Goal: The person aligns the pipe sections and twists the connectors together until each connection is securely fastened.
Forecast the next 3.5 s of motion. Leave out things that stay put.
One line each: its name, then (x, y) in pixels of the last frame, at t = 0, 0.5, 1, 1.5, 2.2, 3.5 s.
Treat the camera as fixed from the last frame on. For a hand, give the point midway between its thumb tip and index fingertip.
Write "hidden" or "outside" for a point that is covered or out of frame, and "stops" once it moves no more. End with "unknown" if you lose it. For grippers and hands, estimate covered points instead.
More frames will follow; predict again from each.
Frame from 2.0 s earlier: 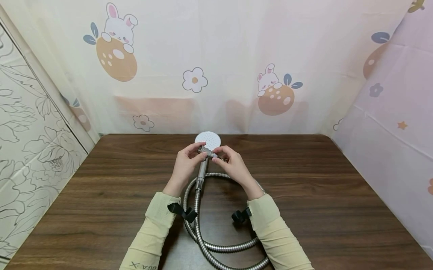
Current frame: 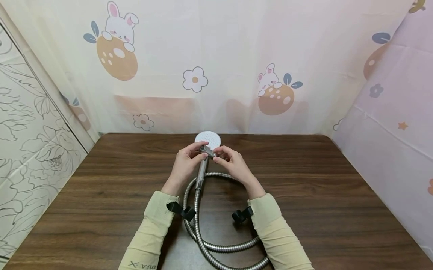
small metal valve fitting: (206, 150) (206, 152) (207, 154) (209, 157) (212, 166) (213, 176)
left hand: (214, 149) (213, 150) (214, 152) (216, 157) (219, 168) (221, 176)
right hand: (219, 156) (218, 159) (223, 162) (225, 164) (230, 171) (233, 178)

